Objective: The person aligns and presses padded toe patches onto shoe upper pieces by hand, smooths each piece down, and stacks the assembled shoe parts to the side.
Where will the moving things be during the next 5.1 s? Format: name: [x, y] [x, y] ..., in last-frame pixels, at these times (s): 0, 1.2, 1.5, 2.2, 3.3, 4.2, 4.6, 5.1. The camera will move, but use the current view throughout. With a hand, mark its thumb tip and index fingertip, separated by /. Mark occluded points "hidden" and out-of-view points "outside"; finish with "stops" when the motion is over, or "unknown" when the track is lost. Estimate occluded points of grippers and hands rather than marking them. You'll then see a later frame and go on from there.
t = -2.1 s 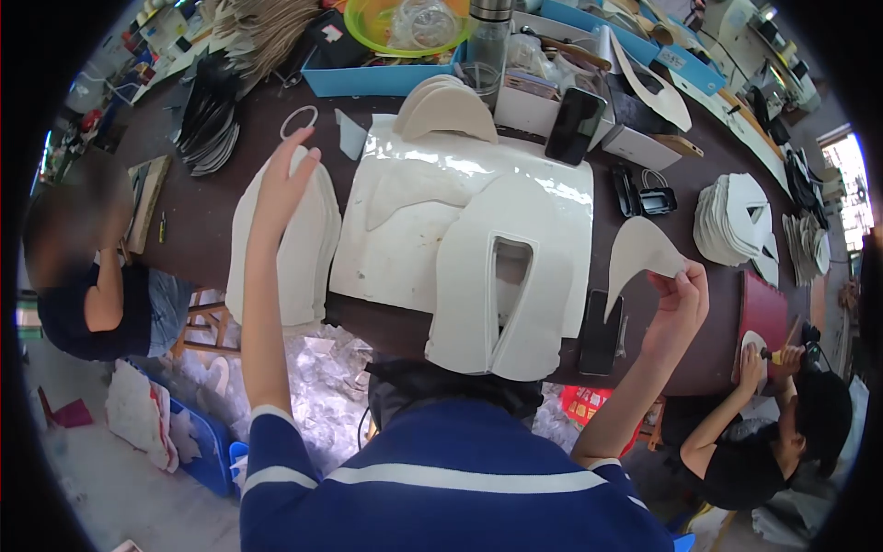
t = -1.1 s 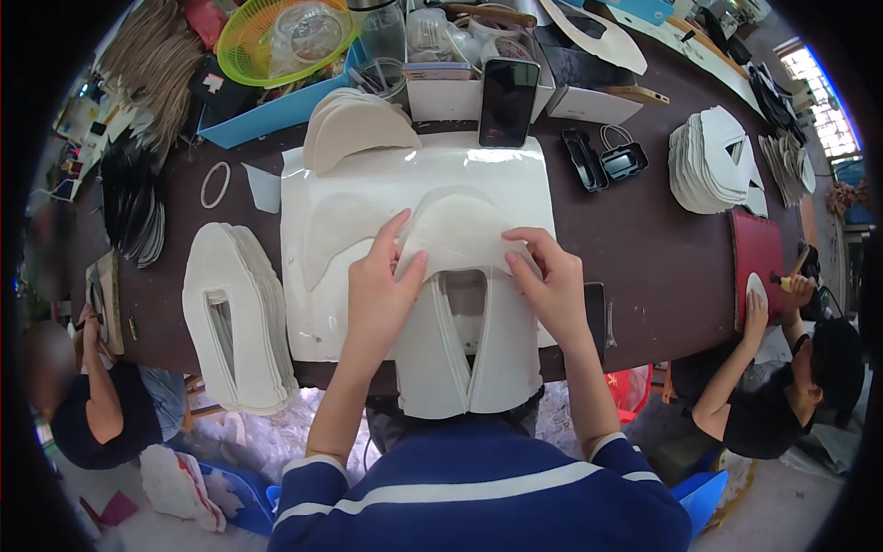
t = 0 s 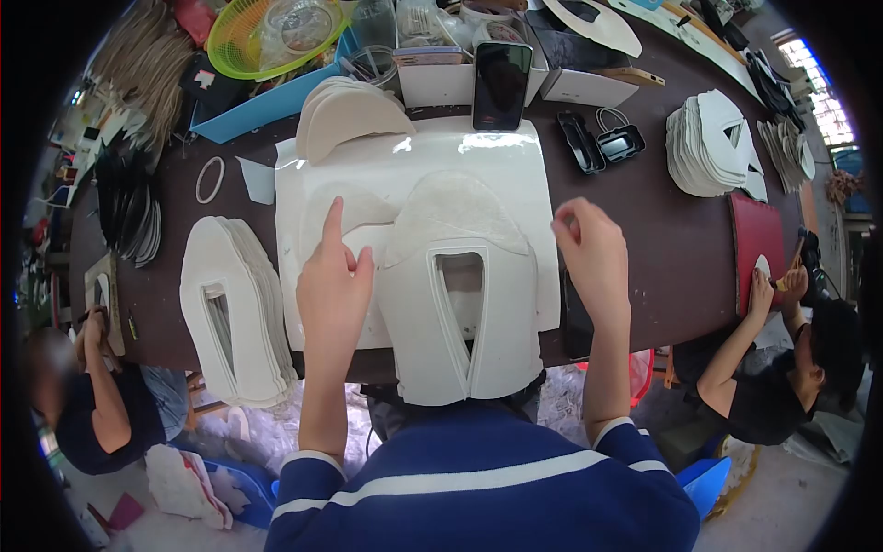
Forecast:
cream crescent toe patch: [454, 208] [454, 210] [198, 242] [222, 232] [216, 258] stops
white U-shaped shoe upper: [458, 251] [459, 275] [218, 294] [241, 280] [216, 309] [221, 295] stops
left hand: [369, 256]/[337, 201] [391, 273]/[384, 243] [166, 318]/[168, 288] [236, 219]/[210, 204] [265, 291]/[243, 252] unknown
right hand: [557, 227]/[563, 215] [563, 261]/[566, 232] [583, 273]/[585, 248] [620, 329]/[625, 306] [712, 537]/[728, 516] unknown

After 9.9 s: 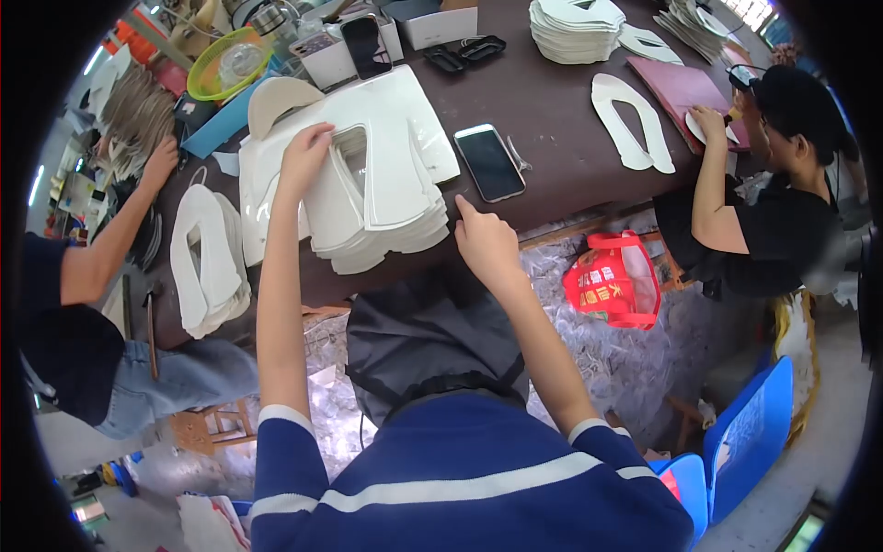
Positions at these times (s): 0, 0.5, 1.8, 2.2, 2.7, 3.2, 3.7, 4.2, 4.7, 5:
cream crescent toe patch: [272, 166] [272, 166] [283, 152] [285, 151] [271, 157] [323, 118] [343, 118] stops
left hand: [326, 137]/[331, 127] [328, 132]/[324, 119] [263, 176]/[253, 167] [265, 171]/[261, 171] [261, 170]/[258, 167] [299, 125]/[307, 115] [313, 140]/[313, 138] [315, 143]/[304, 125] [294, 162]/[287, 145] [339, 147]/[329, 122]
right hand: [461, 222]/[465, 200] [454, 161]/[458, 162] [349, 118]/[358, 94] [348, 119]/[357, 94] [284, 140]/[278, 132] [343, 97]/[339, 98] [379, 107]/[373, 99] [383, 111]/[371, 106] [416, 109]/[418, 101] [339, 114]/[339, 101]

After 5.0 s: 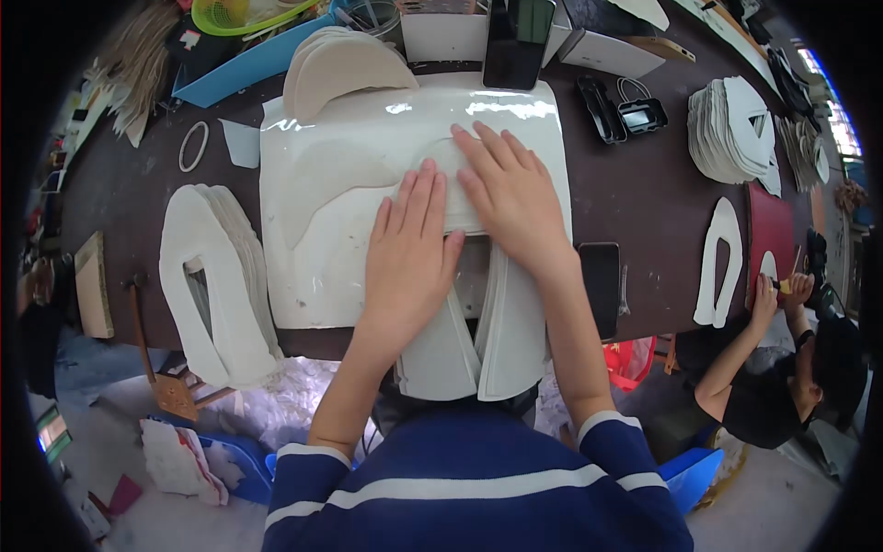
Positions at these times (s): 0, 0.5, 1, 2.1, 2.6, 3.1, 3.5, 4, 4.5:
cream crescent toe patch: [454, 186] [471, 184] [482, 174] [173, 218] [189, 207] [175, 227] [186, 216] stops
white U-shaped shoe upper: [469, 237] [469, 218] [473, 231] [193, 271] [192, 262] [185, 292] [192, 257] stops
cream crescent toe patch: [328, 167] [328, 167] [328, 167] [328, 167] [310, 182] [294, 158] [431, 230] [479, 214] [462, 179]
left hand: [450, 239]/[440, 184] [428, 229]/[395, 175] [435, 219]/[405, 178] [138, 191]/[118, 171] [204, 190]/[193, 175] [186, 202]/[163, 179] [398, 271]/[401, 238] [433, 250]/[419, 208] [409, 208]/[397, 165]
right hand: [461, 178]/[459, 138] [570, 301]/[581, 266] [573, 331]/[574, 308] [591, 293]/[584, 277] [358, 183]/[359, 139] [335, 150]/[335, 126] [487, 252]/[489, 227] [531, 242]/[538, 217] [519, 207]/[522, 190]

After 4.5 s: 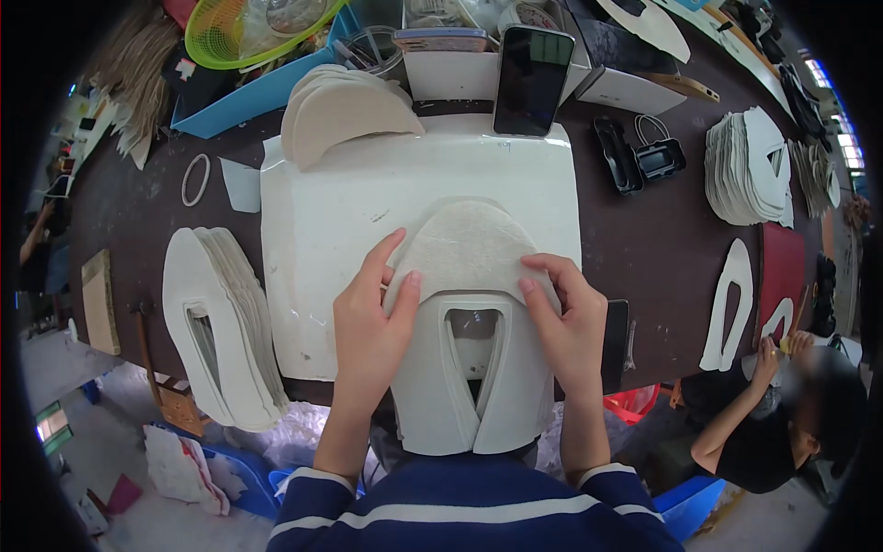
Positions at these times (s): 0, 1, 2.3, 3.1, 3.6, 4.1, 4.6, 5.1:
cream crescent toe patch: [468, 248] [475, 254] [463, 276] [435, 269] [179, 235] [184, 258] stops
white U-shaped shoe upper: [473, 305] [473, 305] [441, 343] [444, 318] [193, 294] stops
cream crescent toe patch: hidden hidden [438, 327] [664, 289] [628, 301] [619, 345] [480, 350] [469, 264]
left hand: [412, 279]/[399, 232] [398, 338]/[380, 305] [400, 368]/[411, 332] [371, 347]/[380, 328] [143, 293]/[143, 277] [346, 452]/[365, 355] [444, 381]/[466, 351] [419, 291]/[398, 256]
right hand: [526, 281]/[531, 261] [581, 315]/[588, 322] [429, 357]/[421, 314] [720, 329]/[707, 292] [678, 307]/[657, 276] [639, 374]/[640, 298] [535, 371]/[526, 349] [525, 298]/[527, 274]

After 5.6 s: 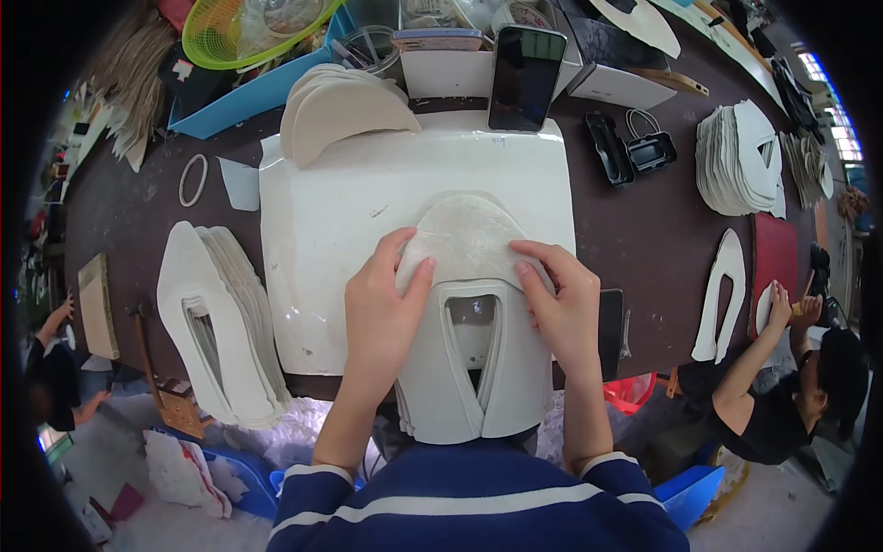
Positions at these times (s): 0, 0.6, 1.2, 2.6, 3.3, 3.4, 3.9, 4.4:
cream crescent toe patch: [468, 239] [467, 245] [481, 283] [194, 247] [174, 278] [173, 276] [191, 250] [166, 369]
white U-shaped shoe upper: [472, 291] [472, 291] [432, 358] [199, 293] [190, 338] [189, 336] [210, 301] [188, 406]
cream crescent toe patch: hidden hidden [423, 329] [620, 262] [614, 269] [611, 267] [613, 284] [536, 368]
left hand: [428, 264]/[408, 236] [387, 325]/[368, 299] [415, 353]/[415, 316] [171, 315]/[164, 288] [219, 296]/[206, 273] [208, 292]/[197, 270] [192, 278]/[165, 267] [501, 411]/[503, 323]
right hand: [523, 267]/[518, 247] [587, 285]/[600, 263] [430, 349]/[420, 312] [678, 287]/[661, 279] [667, 287]/[653, 281] [663, 285]/[650, 276] [663, 296]/[645, 285] [587, 360]/[570, 325]

